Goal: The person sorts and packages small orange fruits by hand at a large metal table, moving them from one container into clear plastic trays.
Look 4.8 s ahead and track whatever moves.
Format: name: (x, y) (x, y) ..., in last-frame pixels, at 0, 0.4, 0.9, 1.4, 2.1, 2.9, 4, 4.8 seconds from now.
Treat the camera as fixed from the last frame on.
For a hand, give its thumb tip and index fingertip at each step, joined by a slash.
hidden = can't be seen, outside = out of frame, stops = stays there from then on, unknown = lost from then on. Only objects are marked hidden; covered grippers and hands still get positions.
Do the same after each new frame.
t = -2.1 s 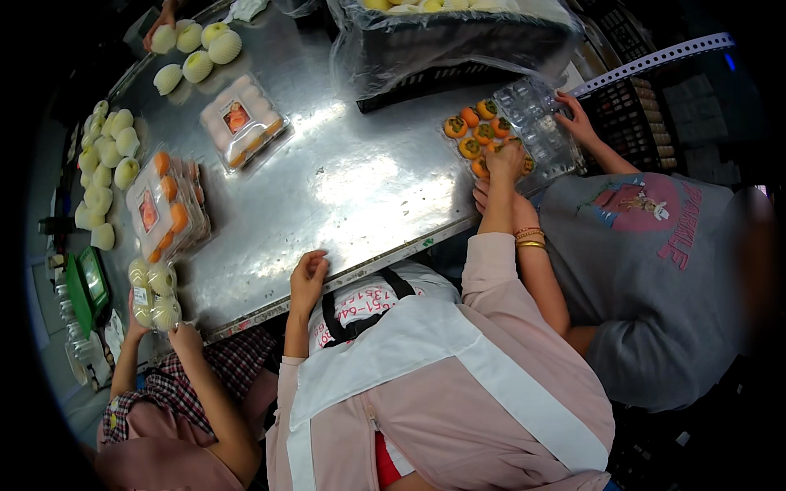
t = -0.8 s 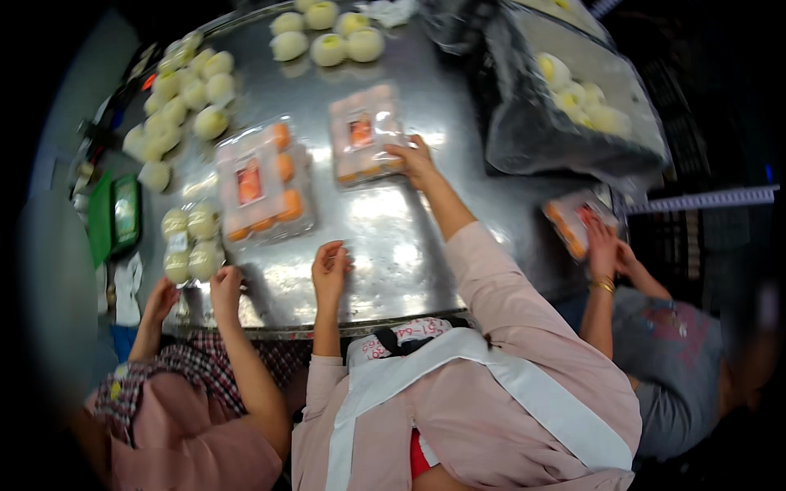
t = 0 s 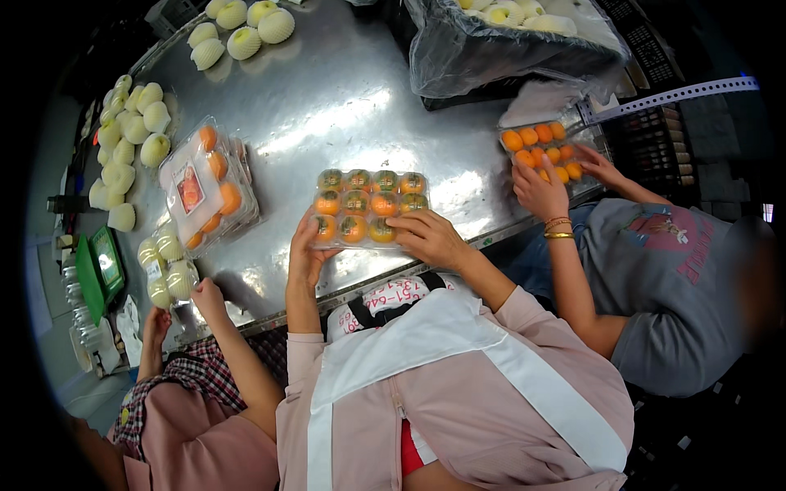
clear labelled clamshell box of persimmons: (370, 209) (379, 221) (379, 218) (369, 215) (372, 217) (371, 220) (364, 206) (352, 207)
left hand: (312, 221)/(320, 207) (344, 253)/(332, 236) (347, 241)/(333, 227) (320, 234)/(320, 225) (323, 236)/(310, 228) (333, 236)/(316, 227) (326, 231)/(303, 224) (287, 235)/(276, 228)
right hand: (404, 246)/(401, 238) (430, 217)/(436, 196) (422, 197)/(430, 180) (431, 204)/(433, 196) (401, 192)/(410, 181) (393, 178)/(394, 165) (390, 208)/(409, 216) (404, 217)/(405, 216)

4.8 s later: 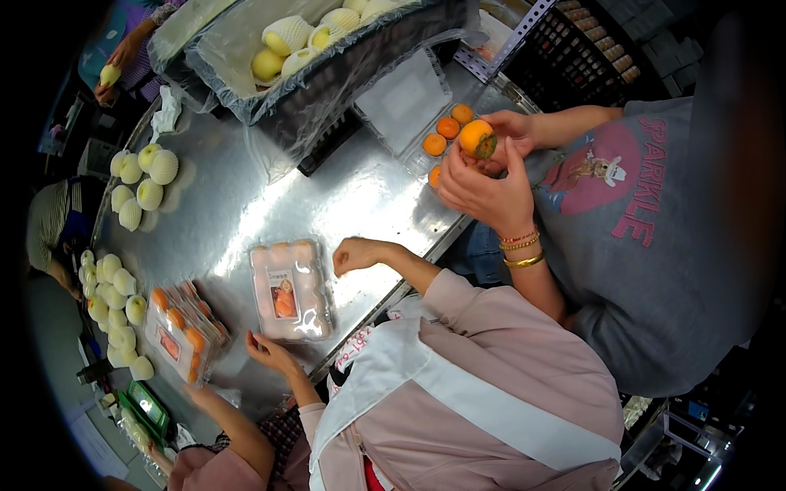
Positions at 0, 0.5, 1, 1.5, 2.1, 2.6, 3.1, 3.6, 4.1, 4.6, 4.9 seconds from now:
left hand: (257, 333)/(249, 330) (289, 332)/(259, 343) (274, 330)/(253, 335) (271, 330)/(259, 332) unknown
right hand: (340, 276)/(342, 273) (305, 245)/(312, 233) (315, 267)/(323, 251) stops

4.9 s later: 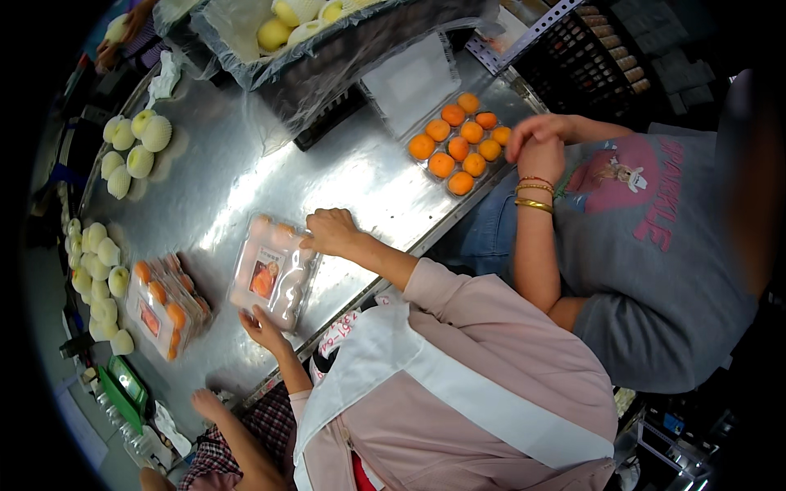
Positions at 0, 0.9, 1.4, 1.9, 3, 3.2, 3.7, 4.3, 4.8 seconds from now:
left hand: (253, 308)/(241, 309) (268, 319)/(256, 320) (266, 314)/(254, 312) (283, 331)/(280, 333) (271, 325)/(276, 330) (271, 324)/(275, 329) (252, 302)/(253, 309) stops
right hand: (304, 249)/(314, 231) (313, 260)/(329, 243) (316, 259)/(332, 247) (313, 258)/(331, 247) (312, 259)/(329, 245) (312, 261)/(327, 243) (292, 241)/(302, 223) stops

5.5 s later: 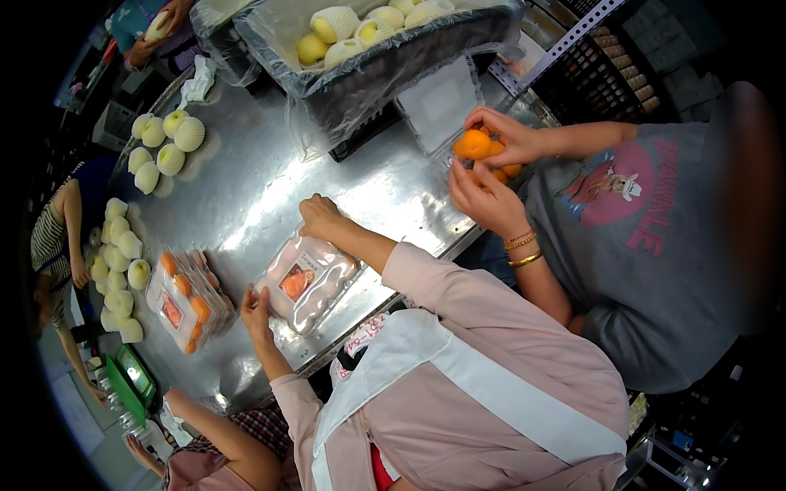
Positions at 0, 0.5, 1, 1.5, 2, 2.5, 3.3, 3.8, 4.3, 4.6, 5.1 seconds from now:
left hand: (265, 290)/(252, 286) (265, 290)/(247, 285) (299, 320)/(294, 322) (353, 315)/(352, 315) (340, 314)/(342, 317) (275, 299)/(257, 299) stops
right hand: (302, 238)/(308, 218) (301, 235)/(305, 217) (317, 267)/(331, 252) (307, 259)/(303, 239) (301, 259)/(302, 235) (332, 248)/(338, 230) stops

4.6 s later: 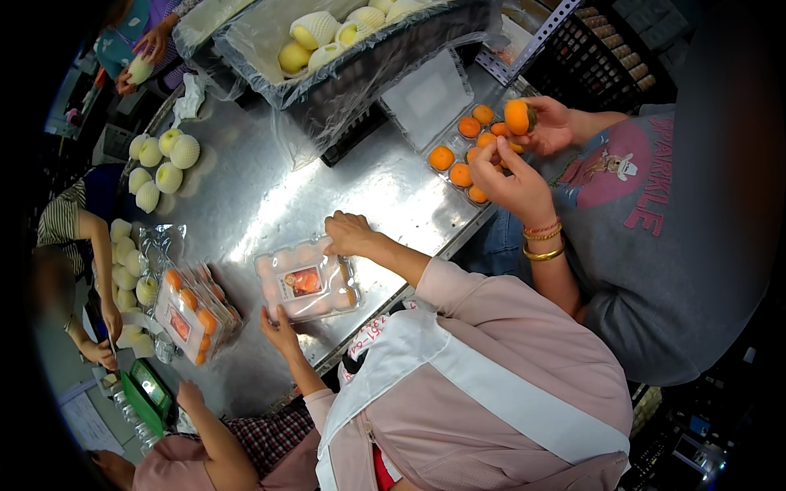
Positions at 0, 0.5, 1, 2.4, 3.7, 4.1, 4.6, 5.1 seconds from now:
right hand: (329, 256)/(331, 232) (328, 256)/(331, 232) (327, 256)/(330, 233) (328, 256)/(331, 231) (329, 255)/(334, 232) (328, 253)/(329, 232) (328, 253)/(332, 235) (319, 239)/(331, 233)

